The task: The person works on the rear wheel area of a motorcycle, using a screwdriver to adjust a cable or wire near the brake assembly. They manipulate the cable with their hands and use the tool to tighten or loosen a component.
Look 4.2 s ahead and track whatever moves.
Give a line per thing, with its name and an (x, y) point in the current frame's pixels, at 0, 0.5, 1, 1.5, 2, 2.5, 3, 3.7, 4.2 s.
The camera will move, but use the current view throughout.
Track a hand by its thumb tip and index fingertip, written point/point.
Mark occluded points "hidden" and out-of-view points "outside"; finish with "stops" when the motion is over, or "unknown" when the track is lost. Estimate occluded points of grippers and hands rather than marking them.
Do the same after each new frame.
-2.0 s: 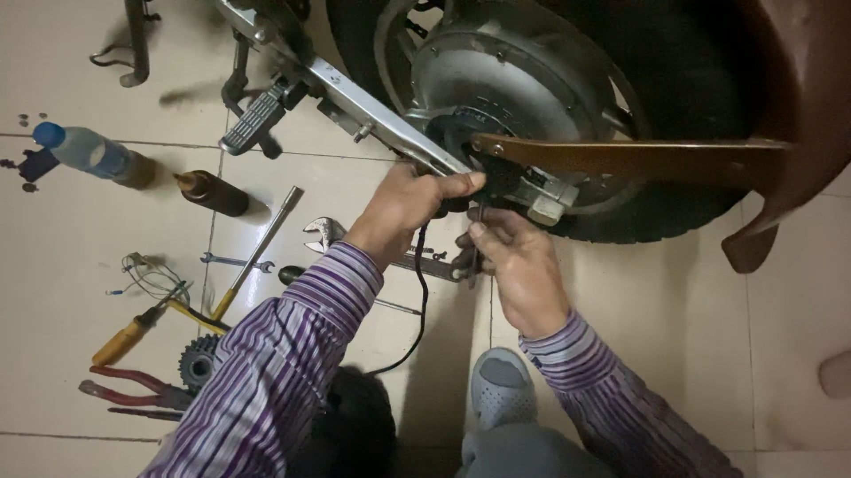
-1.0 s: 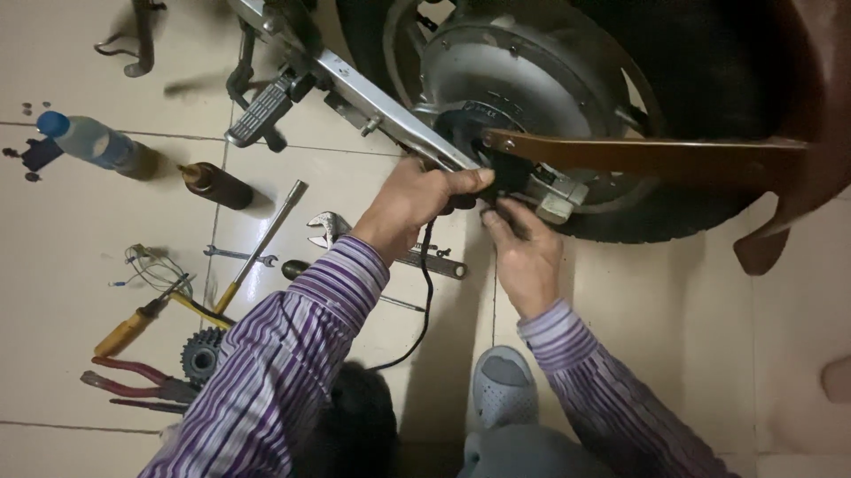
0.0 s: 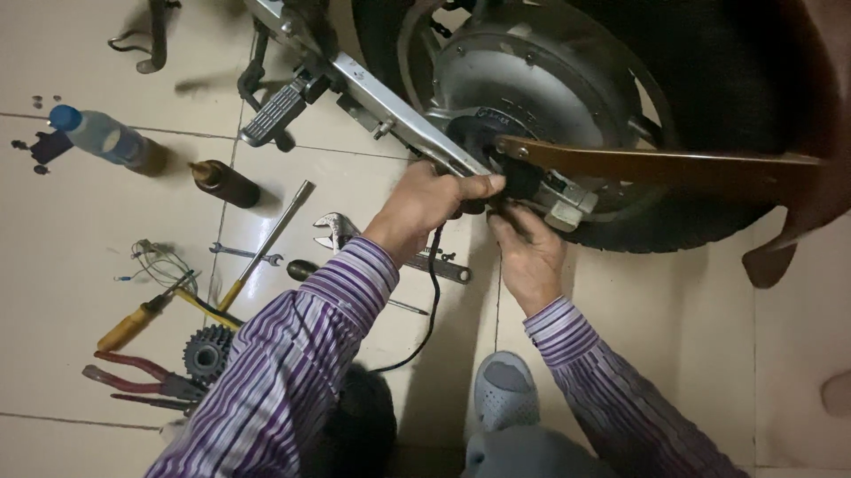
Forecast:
small open-ended spanner: hidden hidden (483, 242) (486, 245) (489, 254) (492, 241) (492, 249) (493, 228) (486, 255)
left hand: (526, 170)/(488, 173) (514, 175)/(485, 179) (516, 174)/(482, 180) (512, 175)/(479, 183) (521, 175)/(487, 180) (514, 175)/(485, 184) (517, 175)/(487, 184) (517, 177)/(487, 186) (511, 180)/(480, 187)
right hand: (494, 215)/(494, 206) (494, 216)/(493, 206) (480, 219)/(481, 214) (483, 229)/(491, 215) (490, 222)/(481, 219) (488, 225)/(497, 211) (493, 223)/(488, 217) (493, 216)/(498, 205) (481, 235)/(486, 231)

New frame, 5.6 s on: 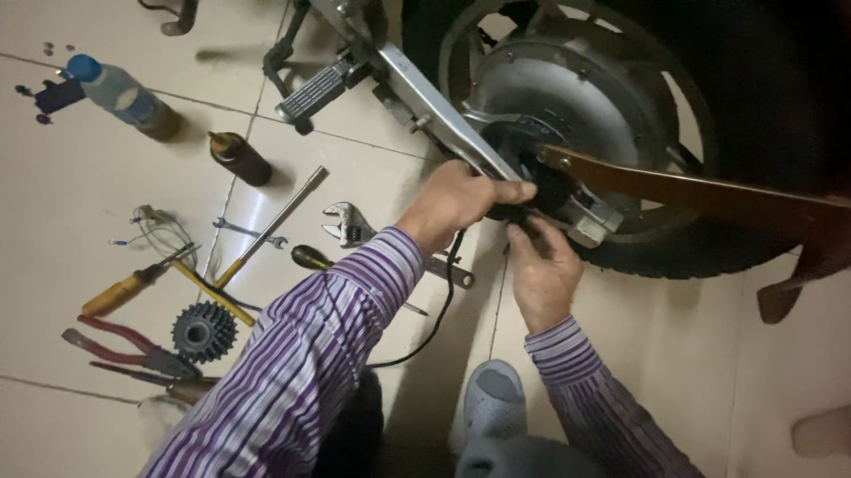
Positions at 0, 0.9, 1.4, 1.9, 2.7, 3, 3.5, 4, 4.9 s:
small open-ended spanner: (513, 232) (500, 235) (507, 252) (506, 226) (504, 263) (505, 245) (510, 230) (502, 253) (508, 231)
right hand: (510, 226)/(521, 215) (508, 221)/(510, 214) (511, 238)/(512, 226) (507, 216)/(508, 199) (499, 235)/(500, 233) (503, 226)/(506, 216) (510, 217)/(511, 203) (496, 220)/(492, 224) (509, 218)/(512, 205)

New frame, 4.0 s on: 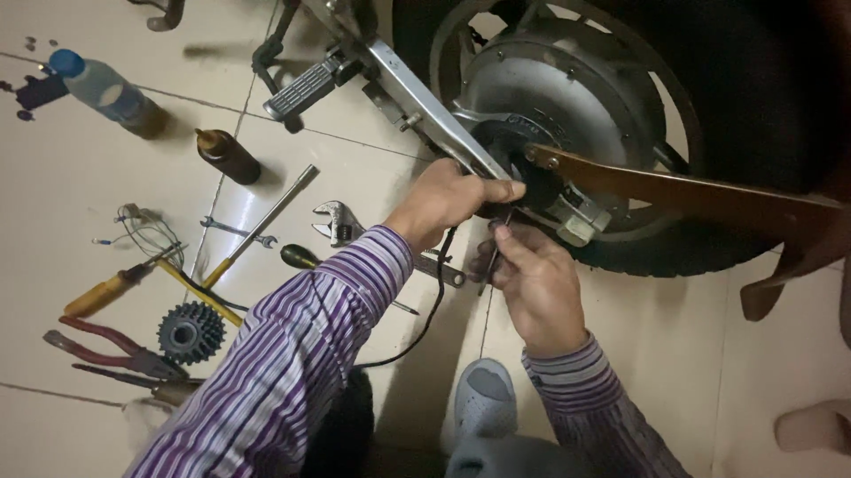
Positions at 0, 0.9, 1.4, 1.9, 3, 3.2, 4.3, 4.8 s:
small open-ended spanner: (495, 255) (501, 233) (502, 251) (498, 244) (498, 243) (492, 255) stops
right hand: (489, 222)/(485, 226) (502, 220)/(505, 208) (512, 221)/(492, 223) (495, 225)/(502, 214) (498, 219)/(501, 209) (494, 221)/(498, 214) (505, 222)/(493, 227) (498, 229)/(498, 217)

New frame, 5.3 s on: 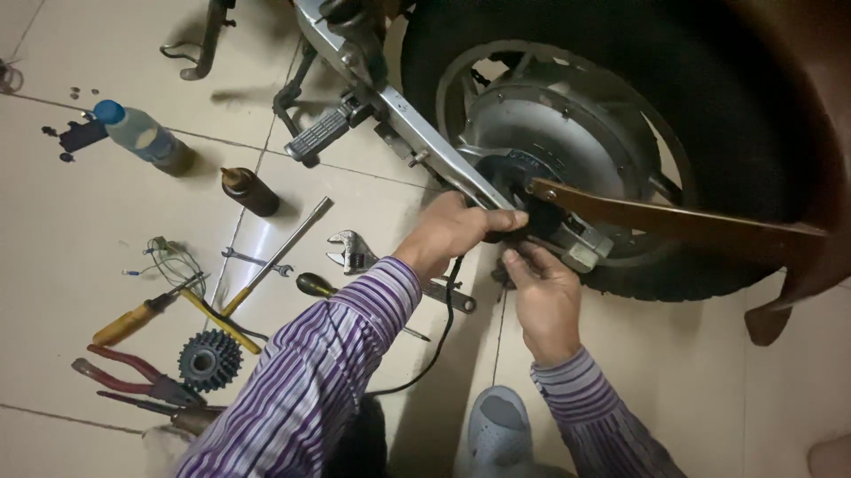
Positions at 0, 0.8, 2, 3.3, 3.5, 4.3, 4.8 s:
small open-ended spanner: (505, 274) (496, 276) (496, 284) (499, 254) (496, 273) (511, 276) (507, 277)
right hand: (509, 249)/(508, 243) (494, 249)/(500, 244) (494, 252)/(491, 253) (504, 240)/(500, 231) (504, 243)/(501, 234) (521, 249)/(507, 249) (503, 258)/(508, 242)

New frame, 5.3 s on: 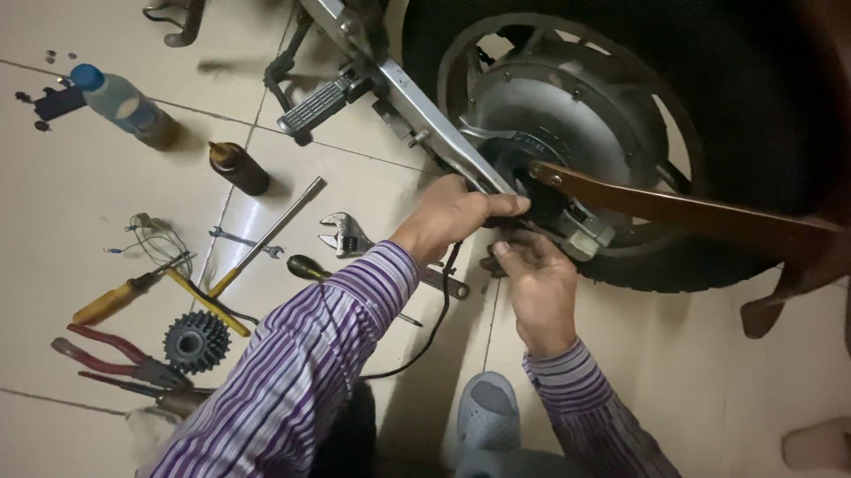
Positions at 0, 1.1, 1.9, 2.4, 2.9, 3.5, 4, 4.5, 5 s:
small open-ended spanner: (493, 266) (498, 266) (498, 273) (509, 259) (494, 266) (504, 256) (495, 265) (496, 305) (498, 301)
left hand: (546, 203)/(509, 205) (547, 198)/(510, 203) (546, 204)/(505, 204) (547, 203)/(507, 205) (548, 201)/(511, 206) (546, 201)/(506, 203) (545, 200)/(505, 201) (472, 223)/(463, 220) (488, 218)/(483, 215)
right hand: (497, 242)/(500, 234) (497, 232)/(493, 228) (499, 253)/(500, 245) (507, 237)/(508, 224) (509, 235)/(494, 231) (505, 236)/(507, 224) (493, 230)/(503, 223) (489, 296)/(494, 291) (487, 300)/(494, 292)

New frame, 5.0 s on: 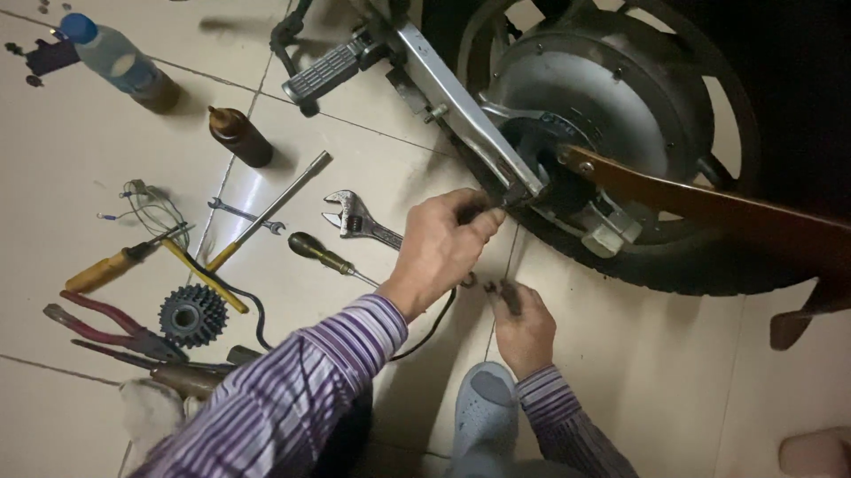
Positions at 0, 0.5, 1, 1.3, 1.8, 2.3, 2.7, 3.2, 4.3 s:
small open-ended spanner: (505, 295) hidden hidden hidden hidden (502, 285) (519, 328) hidden hidden
black cable with loose wire ends: (432, 331) (260, 322) (444, 329) (442, 334) (454, 344) (455, 375) (339, 341) (457, 364) (457, 359)
left hand: (505, 210)/(498, 206) (503, 219)/(499, 218) (515, 206)/(515, 218) (509, 211)/(513, 214) (516, 212)/(518, 222) (515, 213)/(508, 207) (516, 213)/(520, 211) (505, 211)/(502, 214) (507, 210)/(510, 211)
right hand: (494, 294)/(501, 285) (471, 259)/(474, 245) (475, 258)/(489, 249) (471, 259)/(486, 253) (482, 267)/(497, 257) (504, 269)/(504, 258) (538, 256)/(534, 249) (487, 269)/(483, 266) (473, 269)/(465, 265)

